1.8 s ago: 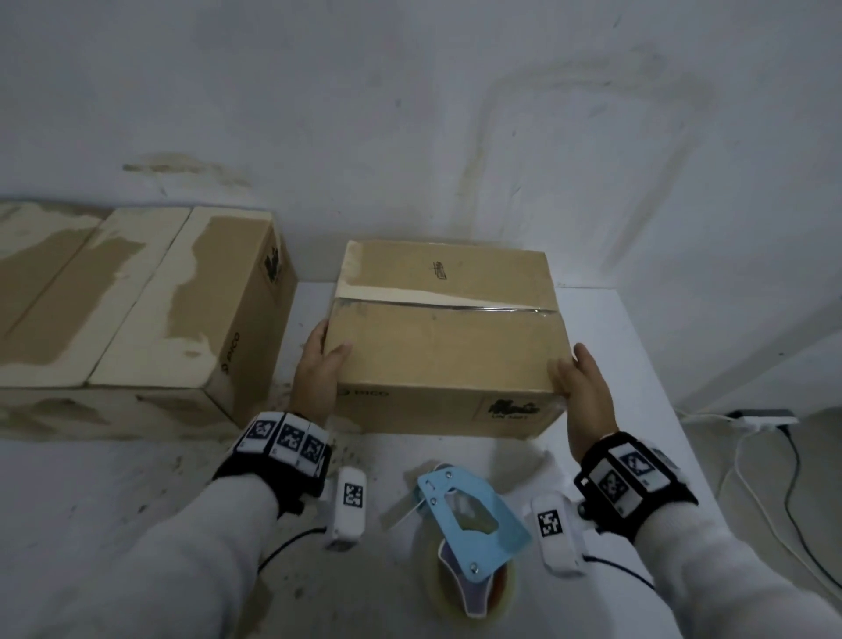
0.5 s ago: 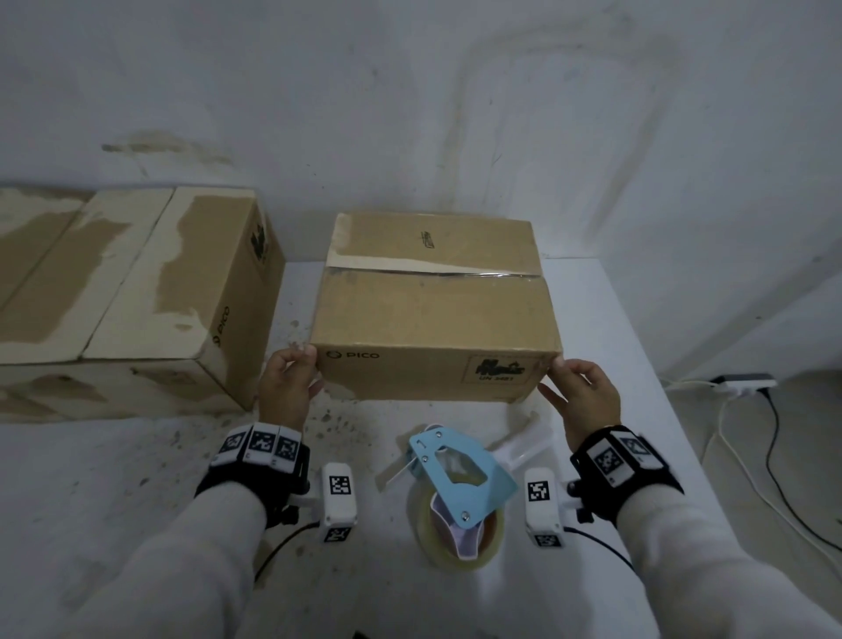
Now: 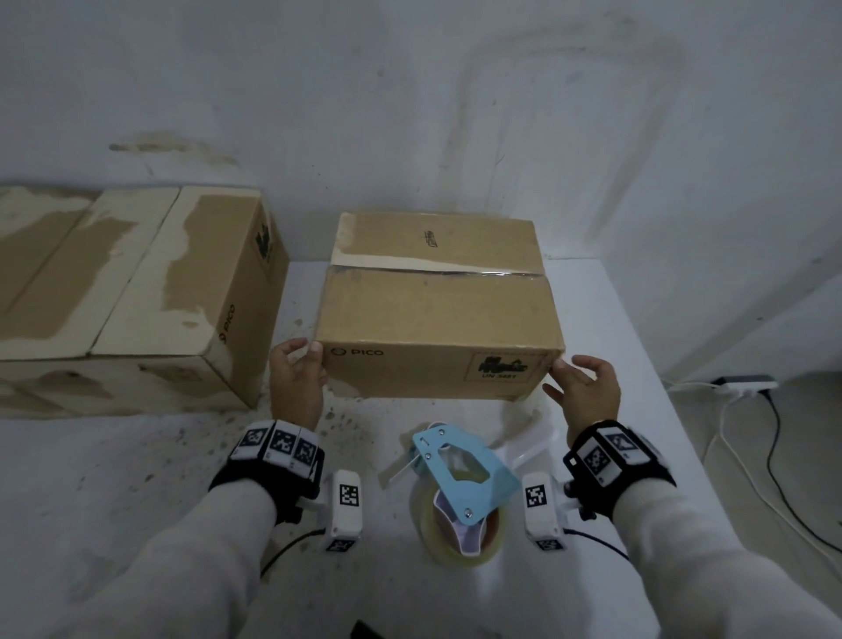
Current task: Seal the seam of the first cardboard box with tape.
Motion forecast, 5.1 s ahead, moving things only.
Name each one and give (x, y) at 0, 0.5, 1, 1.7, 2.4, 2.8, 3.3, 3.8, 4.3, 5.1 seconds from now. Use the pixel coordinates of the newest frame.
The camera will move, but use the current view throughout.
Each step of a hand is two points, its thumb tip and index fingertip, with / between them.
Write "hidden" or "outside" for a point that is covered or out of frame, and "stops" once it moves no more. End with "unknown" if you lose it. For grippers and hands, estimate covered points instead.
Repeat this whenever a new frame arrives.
brown cardboard box with a pale strip along its seam: (439, 307) (440, 306) (440, 305) (436, 309) (436, 307) (436, 309) (433, 306) (520, 296) (532, 283) (549, 275)
left hand: (312, 343)/(306, 341) (334, 351)/(319, 332) (335, 349)/(332, 337) (353, 294)/(331, 278) (424, 309)/(398, 268) (395, 300)/(363, 262) (405, 354)/(369, 270) (498, 342)/(473, 258) (523, 323)/(497, 244) (325, 332)/(302, 264)
right hand: (559, 365)/(567, 362) (548, 370)/(550, 351) (564, 385)/(541, 357) (535, 318)/(542, 311) (437, 306)/(450, 271) (479, 297)/(499, 266) (457, 328)/(480, 275) (553, 347)/(562, 271) (576, 327)/(580, 252) (339, 338)/(333, 297)

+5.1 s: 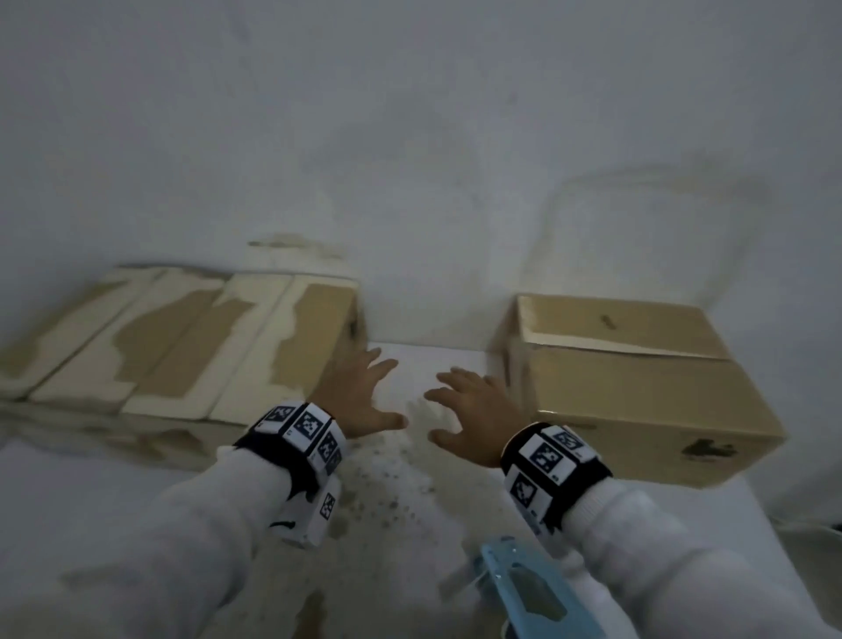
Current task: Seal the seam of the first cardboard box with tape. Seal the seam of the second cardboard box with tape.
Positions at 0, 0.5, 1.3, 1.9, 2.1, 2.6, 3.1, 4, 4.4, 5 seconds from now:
cardboard box with torn pale patches: (257, 369) (280, 369) (324, 404) (330, 426) (333, 420) (357, 439) (383, 482) stops
blue tape dispenser with clear tape roll: (537, 596) (537, 596) (537, 596) (527, 606) (545, 563) (545, 405) (370, 337) (326, 322) (333, 341) (332, 348)
left hand: (409, 425)/(392, 356) (255, 443)/(267, 372) (380, 487)/(375, 423) (434, 509)/(413, 443) (439, 502)/(415, 439) (440, 457)/(422, 445) (288, 309)/(335, 363) (280, 335)/(284, 336) (260, 348)/(252, 330) (268, 367)/(283, 368)
right hand: (421, 433)/(417, 390) (300, 440)/(296, 393) (549, 506)/(520, 477) (590, 611)/(565, 570) (593, 609)/(584, 572) (570, 504)/(553, 479) (385, 428)/(395, 411) (326, 395)/(334, 395) (341, 409)/(350, 416) (342, 415)/(350, 427)

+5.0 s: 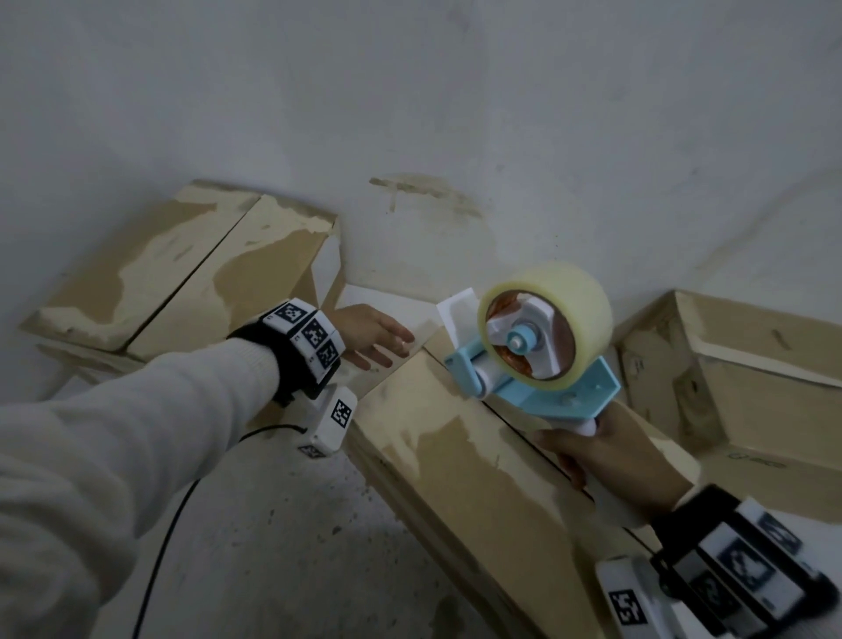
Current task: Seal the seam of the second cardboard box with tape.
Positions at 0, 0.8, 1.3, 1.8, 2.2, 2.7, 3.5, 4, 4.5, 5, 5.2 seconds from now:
cardboard box with torn pale patches: (500, 487) (501, 485) (493, 500) (490, 489) (482, 475) (452, 416) (465, 424) (467, 423) (479, 418) (472, 403) (474, 400)
blue tape dispenser with clear tape roll: (534, 349) (531, 353) (509, 372) (599, 439) (680, 521) (590, 434) (707, 510) (731, 533) (759, 572) (686, 533) (686, 543)
left hand: (403, 344)/(413, 345) (434, 361)/(423, 337) (427, 396)/(429, 346) (425, 383)/(428, 341) (451, 390)/(430, 338) (589, 554)/(494, 422) (568, 527)/(561, 415) (564, 522)/(568, 445) (595, 486)/(570, 423) (563, 465)/(547, 405) (572, 470)/(550, 407)
right hand: (538, 432)/(564, 455) (539, 437)/(552, 445) (530, 439)/(533, 436) (617, 521)/(656, 551) (637, 587)/(644, 579) (557, 503)/(573, 504) (677, 577)/(675, 563) (705, 602)/(738, 611) outside (662, 603)/(696, 617) (664, 617)/outside

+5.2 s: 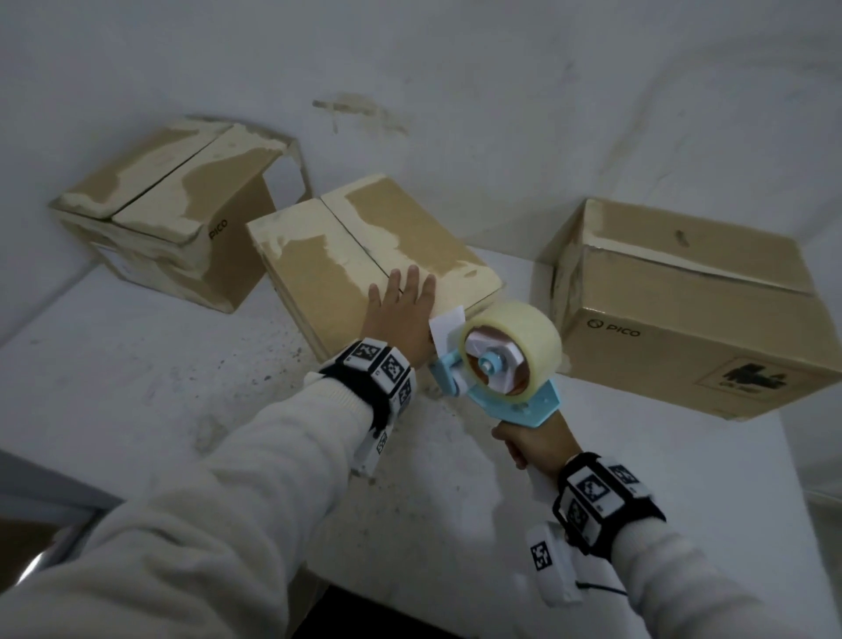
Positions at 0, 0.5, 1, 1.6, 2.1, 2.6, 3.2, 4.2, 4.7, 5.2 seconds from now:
cardboard box with torn pale patches: (371, 271) (362, 276) (392, 295) (376, 274) (376, 274) (376, 274) (376, 274) (376, 274) (386, 266) (391, 267)
blue tape dispenser with clear tape roll: (501, 362) (560, 327) (526, 273) (420, 232) (388, 241) (405, 258) (399, 281) (403, 287) (393, 277) (476, 343)
left hand: (437, 322)/(427, 274) (455, 331)/(436, 279) (369, 368)/(405, 325) (324, 177)/(375, 253) (329, 254)/(331, 258) (251, 223)/(253, 228) (267, 240)/(267, 248) (263, 256)/(262, 266) (343, 292)/(319, 237) (362, 300)/(315, 237)
right hand: (498, 437)/(517, 445) (545, 409)/(559, 410) (509, 362)/(525, 366) (416, 316)/(424, 309) (383, 318)/(388, 319) (397, 332)/(398, 328) (396, 340)/(395, 332) (398, 345)/(396, 337) (401, 344)/(398, 339) (481, 413)/(488, 412)

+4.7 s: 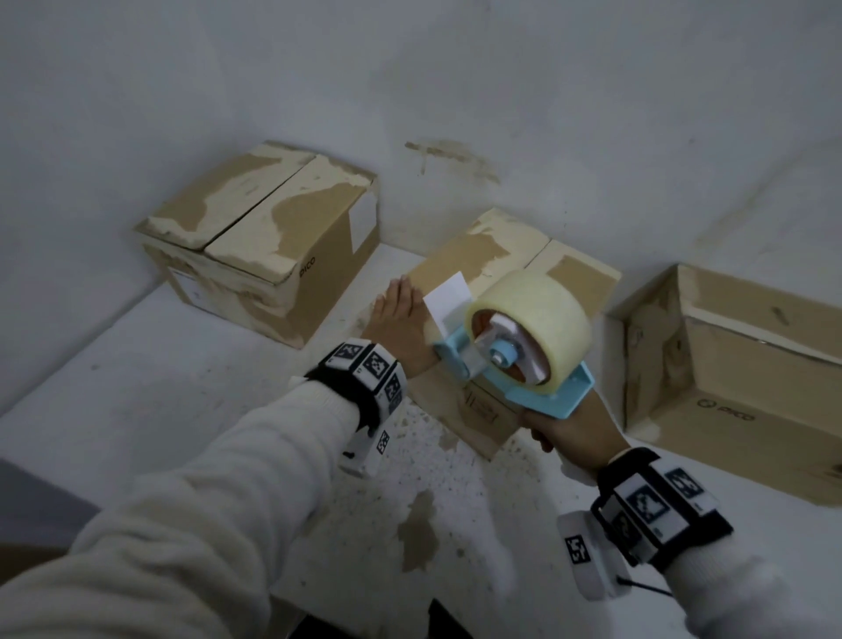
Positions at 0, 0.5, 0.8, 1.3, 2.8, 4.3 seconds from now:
cardboard box with torn pale patches: (493, 327) (500, 328) (500, 323) (498, 327) (492, 325) (486, 384)
blue tape dispenser with clear tape roll: (518, 347) (611, 428) (601, 426) (635, 443) (643, 441) (747, 328)
left hand: (442, 347)/(417, 286) (469, 361)/(413, 286) (481, 362)/(461, 297) (524, 405)/(495, 337) (535, 418)/(510, 386) (609, 301)/(616, 315)
right hand: (521, 419)/(527, 417) (614, 506)/(632, 511) (613, 504)/(626, 502) (650, 525)/(667, 527) (638, 523)/(661, 532) (672, 405)/(700, 412)

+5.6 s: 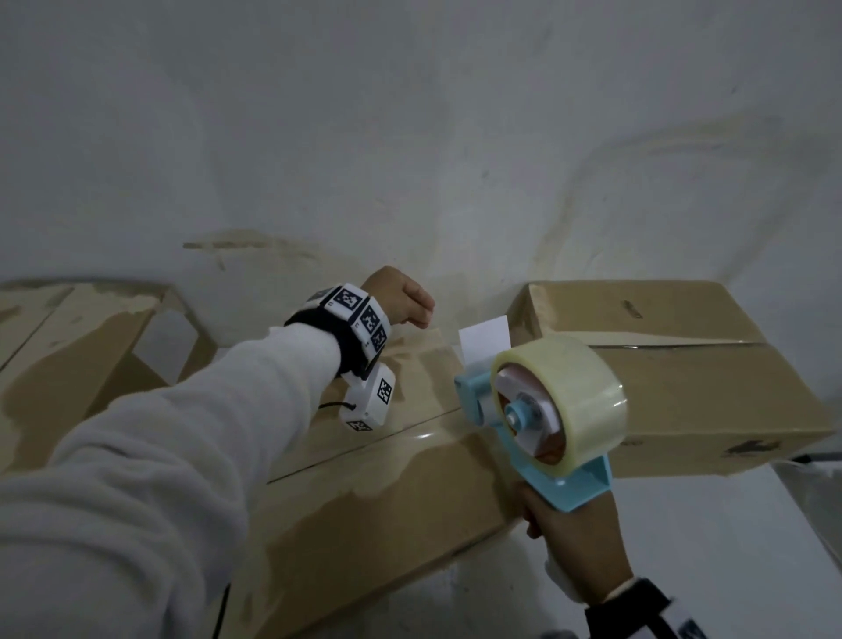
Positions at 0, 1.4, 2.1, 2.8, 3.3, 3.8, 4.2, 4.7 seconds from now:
cardboard box with torn pale patches: (382, 481) (369, 499) (388, 466) (346, 455) (334, 453) (330, 454) stops
blue tape dispenser with clear tape roll: (546, 416) (526, 392) (611, 491) (607, 517) (632, 529) (616, 543) (595, 520) (600, 517)
left hand: (426, 319)/(432, 311) (442, 359)/(441, 336) (438, 376)/(442, 332) (515, 518)/(526, 443) (500, 494)/(509, 431) (528, 483)/(513, 425) (515, 475)/(510, 418) (518, 476)/(511, 421)
right hand: (519, 494)/(539, 504) (511, 470)/(533, 470) (597, 610)/(610, 604) (592, 633)/(605, 625) outside outside (579, 620)/outside (574, 621)/outside

